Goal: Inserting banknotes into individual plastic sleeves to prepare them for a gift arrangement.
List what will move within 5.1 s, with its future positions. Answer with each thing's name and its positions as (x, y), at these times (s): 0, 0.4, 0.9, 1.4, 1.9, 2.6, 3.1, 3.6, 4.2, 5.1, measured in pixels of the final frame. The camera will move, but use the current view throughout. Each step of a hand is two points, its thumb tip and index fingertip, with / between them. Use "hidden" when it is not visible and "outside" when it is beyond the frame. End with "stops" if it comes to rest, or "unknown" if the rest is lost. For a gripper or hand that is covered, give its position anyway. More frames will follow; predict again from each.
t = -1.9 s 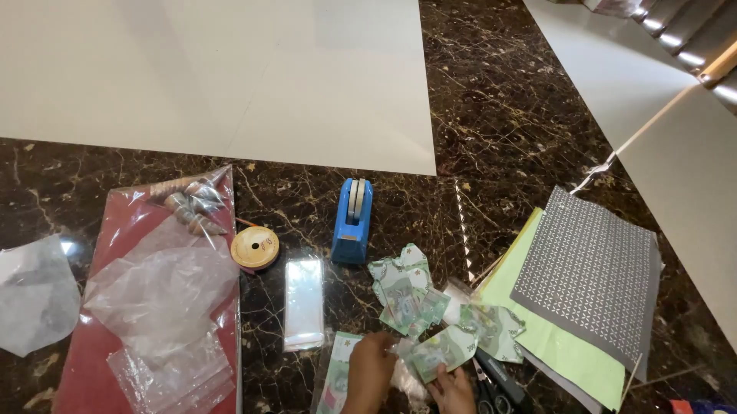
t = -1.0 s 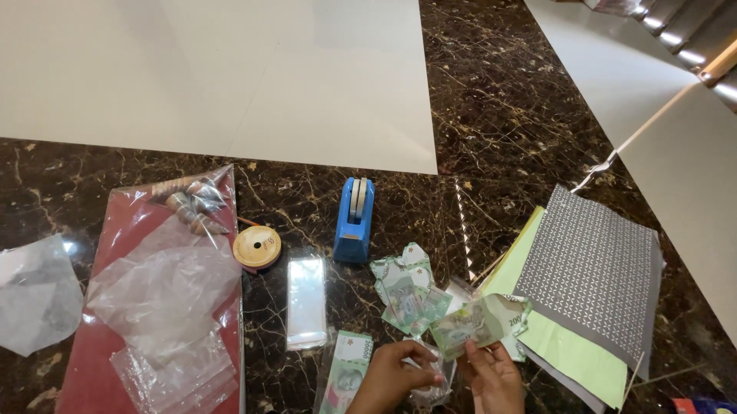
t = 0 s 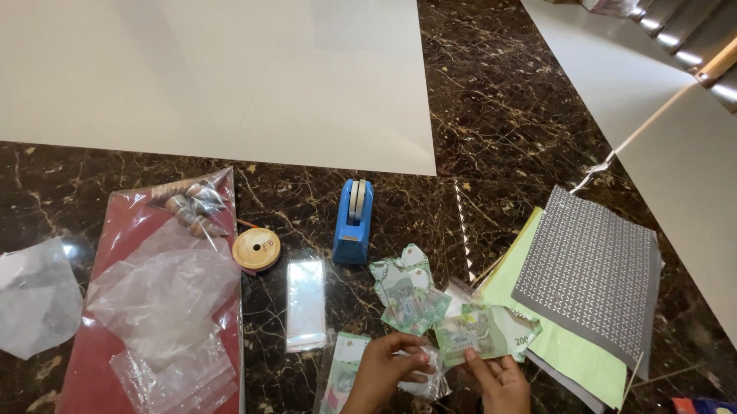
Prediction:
green folded banknote: (478, 334) (472, 338) (463, 345) (446, 360) (434, 364) (486, 319) (486, 319) (486, 319) hidden hidden
green folded banknote: (407, 301) (407, 301) (407, 301) (407, 301) (407, 301) (407, 301) (407, 301) (407, 297) (452, 296) (456, 303)
clear plastic sleeve: (428, 369) (430, 368) (434, 364) (431, 368) (427, 367) (470, 311) (470, 311) (470, 311) hidden hidden
clear plastic sleeve: hidden hidden hidden hidden hidden (418, 366) (418, 364) (405, 349) (412, 345) (417, 338)
left hand: (428, 353)/(429, 344) (427, 351)/(428, 342) (426, 350)/(425, 346) (426, 352)/(425, 346) (423, 348)/(422, 343) (379, 328)/(384, 327) (406, 337)/(391, 331) (401, 343)/(388, 335) (408, 340)/(399, 338) (412, 346)/(404, 341)
right hand: (471, 349)/(477, 344) (463, 353)/(470, 349) (455, 362)/(460, 354) (460, 358)/(462, 347) (448, 360)/(450, 353) (430, 383)/(447, 373) (436, 372)/(437, 368) (408, 322)/(421, 296) (451, 317)/(455, 316) (460, 325)/(462, 323)

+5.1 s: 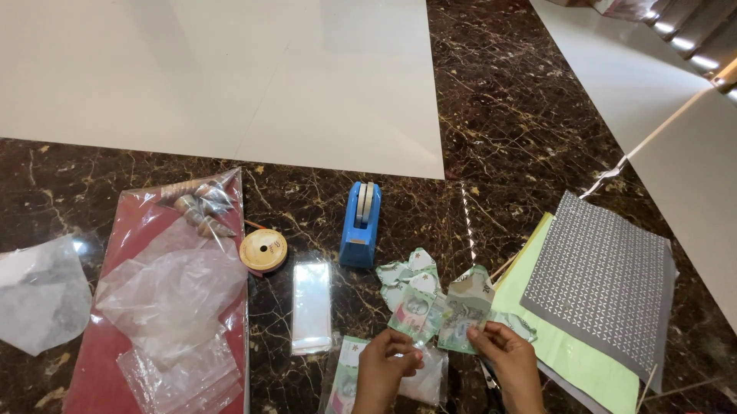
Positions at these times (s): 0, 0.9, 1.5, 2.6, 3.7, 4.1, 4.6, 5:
green folded banknote: (465, 308) (435, 312) (441, 315) (436, 353) (443, 357) (488, 330) stops
clear plastic sleeve: (424, 343) (426, 344) (429, 351) (432, 364) (439, 364) (475, 320) stops
left hand: (419, 351)/(411, 346) (429, 356)/(415, 349) (428, 357)/(414, 349) (431, 354)/(417, 350) (433, 357)/(420, 336) (398, 337)/(398, 333) (406, 378)/(400, 366) (396, 380)/(395, 347)
right hand: (469, 331)/(471, 329) (441, 333)/(444, 329) (443, 335)/(448, 335) (442, 344)/(447, 356) (455, 353)/(465, 353) (491, 336)/(524, 330) (396, 320)/(435, 300) (415, 331)/(441, 303)

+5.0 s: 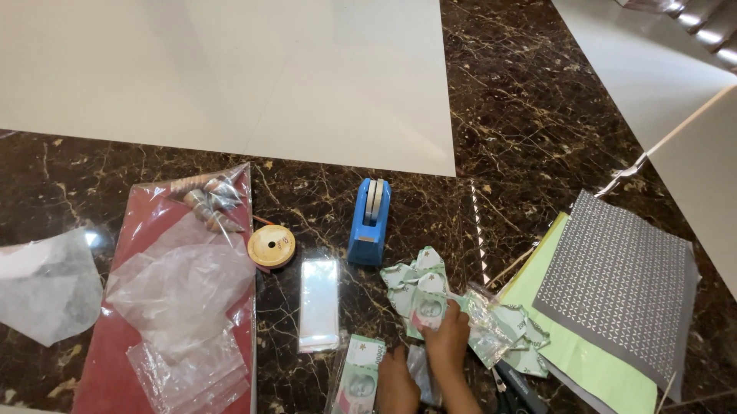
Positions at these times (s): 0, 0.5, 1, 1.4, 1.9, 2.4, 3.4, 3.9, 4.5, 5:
green folded banknote: (428, 305) (431, 300) (510, 356) (532, 349) (539, 353) (514, 358) (497, 355) (499, 363) (473, 369) (474, 376)
clear plastic sleeve: (421, 374) (424, 371) (434, 375) (456, 377) (463, 385) (479, 397) (477, 391) (476, 391) (463, 385) (463, 386)
left hand: (404, 378)/(403, 345) (399, 375)/(402, 360) (437, 358)/(423, 354) (458, 371)/(454, 373) (465, 383)/(458, 377) (472, 396)/(471, 391) (477, 396)/(480, 383) (476, 397)/(477, 390) (468, 378)/(466, 375) (471, 382)/(469, 371)
right hand: (424, 329)/(450, 302) (435, 320)/(445, 304) (499, 371)/(502, 366) (511, 375)/(521, 364) (522, 379)/(533, 369) (497, 381)/(504, 371) (481, 376)/(489, 370) (506, 371)/(506, 365) (480, 372)/(486, 376) (482, 368)/(480, 371)

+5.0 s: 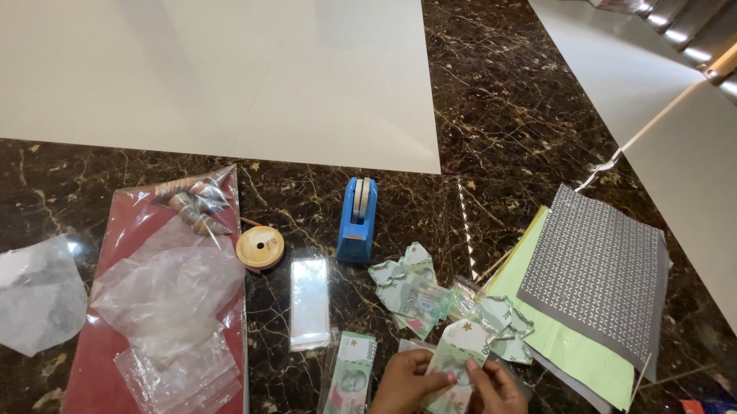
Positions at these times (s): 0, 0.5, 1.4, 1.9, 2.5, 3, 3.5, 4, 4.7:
green folded banknote: (456, 366) (456, 368) (474, 305) stops
green folded banknote: hidden hidden (412, 295) (469, 318) (480, 333) (483, 339) (473, 344) (460, 359) (449, 363)
clear plastic sleeve: (450, 380) (451, 376) (469, 312) hidden hidden hidden hidden hidden hidden
clear plastic sleeve: hidden hidden (414, 369) (427, 368) (438, 383) (440, 382) (445, 374) stops
left hand: (457, 374)/(455, 365) (446, 367)/(438, 352) (403, 381)/(395, 356) (428, 362)/(412, 359) (448, 373)/(434, 356) (444, 368)/(431, 354) (441, 360)/(431, 349) stops
right hand: (468, 361)/(466, 364) (462, 368)/(469, 377) (408, 322)/(416, 294) (477, 330)/(485, 324) (482, 347)/(487, 350) (482, 355)/(487, 354) (474, 356)/(480, 366) (475, 352)/(474, 357) (456, 369)/(466, 367)

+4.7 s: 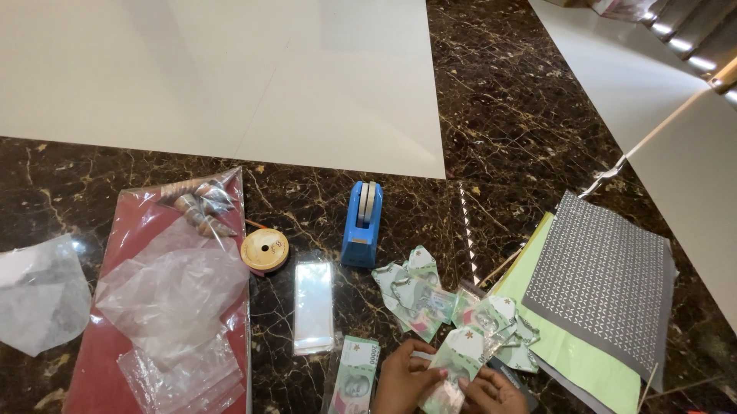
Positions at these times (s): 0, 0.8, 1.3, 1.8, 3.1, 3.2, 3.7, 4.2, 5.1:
green folded banknote: (453, 370) (490, 322) stops
green folded banknote: (413, 308) (413, 308) (435, 306) (516, 353) (505, 358) (505, 359) (513, 358) (513, 356) (485, 362)
clear plastic sleeve: (449, 380) (478, 339) hidden hidden hidden hidden hidden hidden hidden
clear plastic sleeve: hidden hidden (422, 377) (435, 376) (456, 391) (456, 392) (457, 391) (453, 390) (460, 382)
left hand: (448, 369)/(435, 357) (408, 378)/(397, 359) (399, 370)/(399, 362) (440, 364)/(442, 370) (457, 388)/(458, 384) (457, 386)/(459, 382) (455, 380)/(458, 381) (454, 372)/(456, 377) (454, 372)/(434, 383)
right hand: (458, 376)/(469, 374) (404, 331)/(398, 312) (437, 327)/(443, 306) (524, 370)/(526, 358) (514, 367)/(522, 356) (515, 367)/(523, 357) (519, 368)/(533, 358) (519, 368)/(535, 360) (494, 367)/(502, 357)

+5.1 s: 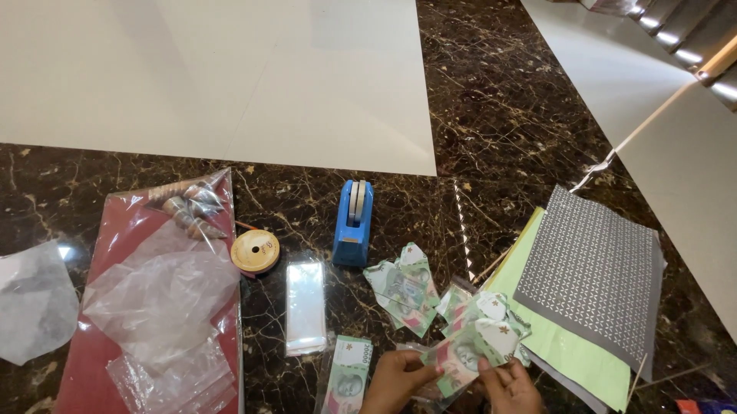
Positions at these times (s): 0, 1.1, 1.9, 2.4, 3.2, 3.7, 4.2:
green folded banknote: (471, 354) (451, 370) (474, 326) (477, 322) (477, 322) (477, 322) hidden
green folded banknote: (410, 299) (410, 299) (410, 299) (409, 293) (500, 335) (496, 336) (476, 334)
clear plastic sleeve: (449, 375) (447, 376) (470, 336) (473, 339) hidden hidden hidden
clear plastic sleeve: hidden hidden (417, 371) (417, 371) (445, 378) (444, 376) (455, 382)
left hand: (442, 366)/(423, 376) (443, 365)/(439, 374) (418, 381)/(395, 360) (389, 377)/(392, 364) (443, 373)/(440, 361) (447, 374)/(442, 364) (455, 382)/(451, 371)
right hand: (481, 359)/(490, 349) (466, 364)/(466, 371) (476, 328)/(513, 310) (406, 316)/(405, 288) (503, 360)/(510, 356) (503, 361)/(511, 355) (483, 360)/(492, 351)

